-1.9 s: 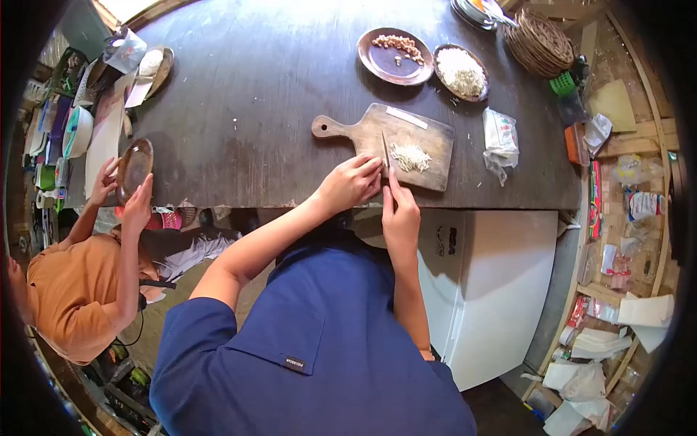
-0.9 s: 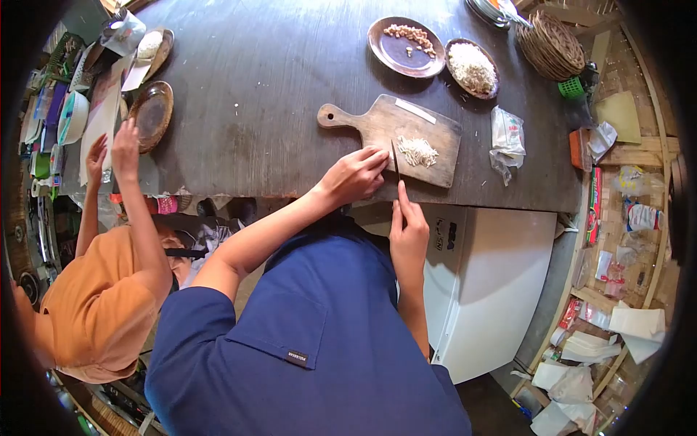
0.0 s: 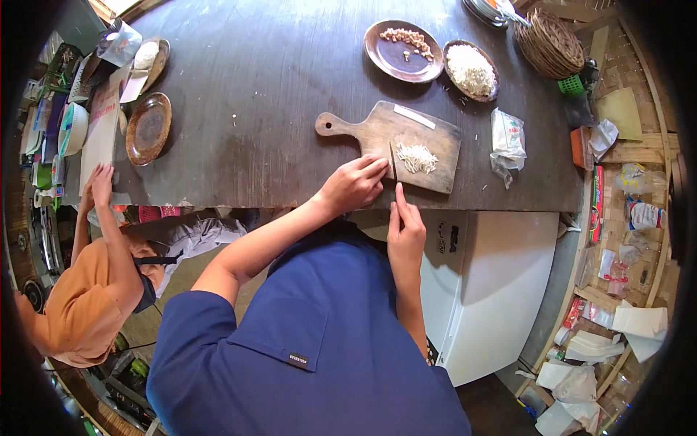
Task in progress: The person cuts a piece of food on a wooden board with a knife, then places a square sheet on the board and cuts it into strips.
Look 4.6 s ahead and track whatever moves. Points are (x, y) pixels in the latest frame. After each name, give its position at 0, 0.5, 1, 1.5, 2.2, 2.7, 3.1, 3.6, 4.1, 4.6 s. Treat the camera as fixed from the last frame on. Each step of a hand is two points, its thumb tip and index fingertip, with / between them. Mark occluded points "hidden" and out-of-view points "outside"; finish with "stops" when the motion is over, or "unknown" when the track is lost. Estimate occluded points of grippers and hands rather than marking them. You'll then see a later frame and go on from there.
small kitchen knife: (394, 167) (392, 169) (393, 174) (392, 175) (391, 167) (391, 175) (390, 163) (398, 173) (398, 180) (417, 186)
left hand: (378, 183)/(387, 165) (377, 183)/(387, 166) (377, 185)/(387, 166) (379, 183)/(384, 167) (377, 183)/(384, 167) (376, 182)/(384, 165) (375, 175)/(383, 163) (374, 137)/(371, 132) (411, 120)/(413, 107) (407, 118)/(405, 113)
right hand: (393, 206)/(398, 183) (393, 206)/(398, 184) (393, 212)/(399, 188) (391, 212)/(398, 190) (392, 203)/(399, 180) (393, 212)/(399, 190) (393, 198)/(398, 176) (398, 206)/(410, 183) (397, 212)/(421, 184) (411, 214)/(438, 191)

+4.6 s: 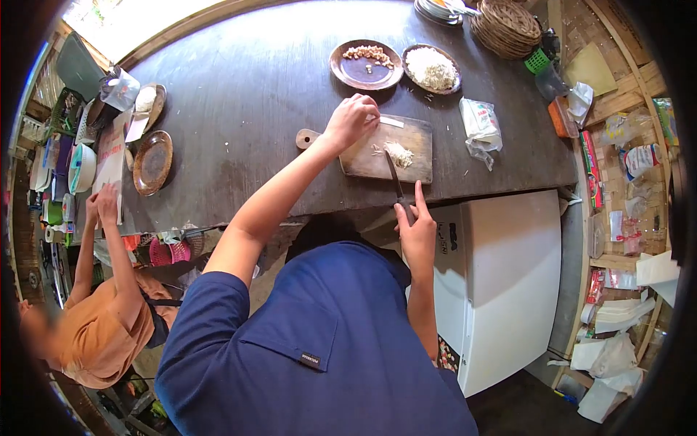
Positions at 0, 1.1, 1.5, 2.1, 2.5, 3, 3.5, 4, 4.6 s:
small kitchen knife: (395, 180) (403, 181) (387, 180) (389, 181) (386, 192) (383, 190) (383, 189) (383, 186) (377, 171)
long white slice of food: (388, 121) (364, 157) (368, 158) (376, 162) (375, 168) (374, 169) (374, 168) hidden hidden
left hand: (377, 122)/(375, 118) (352, 162)/(356, 157) (356, 165)/(362, 155) (357, 174)/(372, 154) (356, 184)/(373, 163) stops
right hand: (394, 207)/(417, 182) (401, 208)/(401, 211) (382, 201)/(387, 206) (392, 194)/(389, 215) (389, 203)/(388, 223) (387, 203)/(388, 220) (385, 203)/(383, 221) (386, 200)/(384, 220) (380, 186)/(381, 202)

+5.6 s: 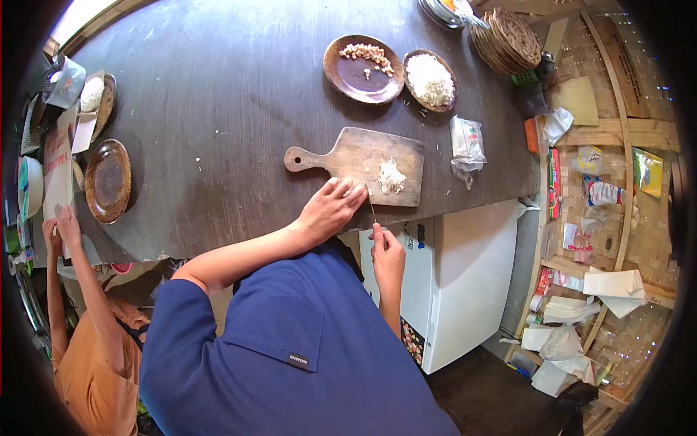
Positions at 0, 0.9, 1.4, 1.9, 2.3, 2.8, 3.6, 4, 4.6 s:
small kitchen knife: (371, 206) (370, 203) (367, 192) (368, 200) (368, 202) (368, 194) stops
right hand: (376, 224)/(373, 238) (373, 220)/(371, 233) (372, 215)/(368, 224) (371, 218)/(369, 228) (370, 218)/(367, 229) (373, 211)/(367, 227) stops

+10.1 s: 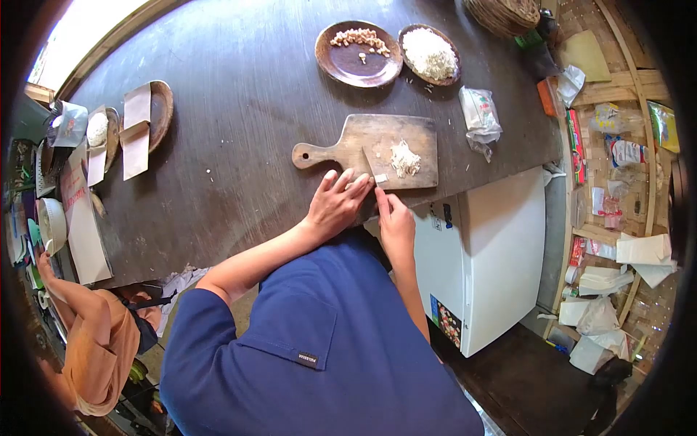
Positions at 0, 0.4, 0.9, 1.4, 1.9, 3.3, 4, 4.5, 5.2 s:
small kitchen knife: (371, 171) (372, 176) (371, 173) (369, 172) (368, 172) (366, 167) (363, 167) (380, 200) (379, 203)
right hand: (377, 192)/(378, 203) (377, 195)/(379, 207) (376, 191)/(377, 204) (376, 191)/(377, 205) (375, 191)/(377, 203) (372, 187)/(373, 200) (373, 185)/(373, 199) (392, 223)/(386, 237) (391, 223)/(390, 231)

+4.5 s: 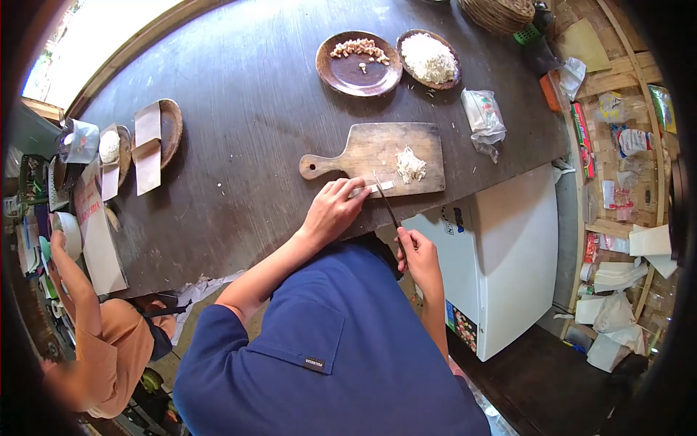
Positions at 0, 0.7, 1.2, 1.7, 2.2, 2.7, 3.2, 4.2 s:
small kitchen knife: (388, 207) (387, 210) (385, 209) (380, 201) stops
right hand: (400, 229)/(395, 243) (399, 229)/(399, 237) (394, 225)/(394, 232) (390, 220)/(391, 225) (389, 213)/(392, 216) (390, 217)/(394, 221) (388, 218)/(390, 222) (385, 217)/(389, 223)

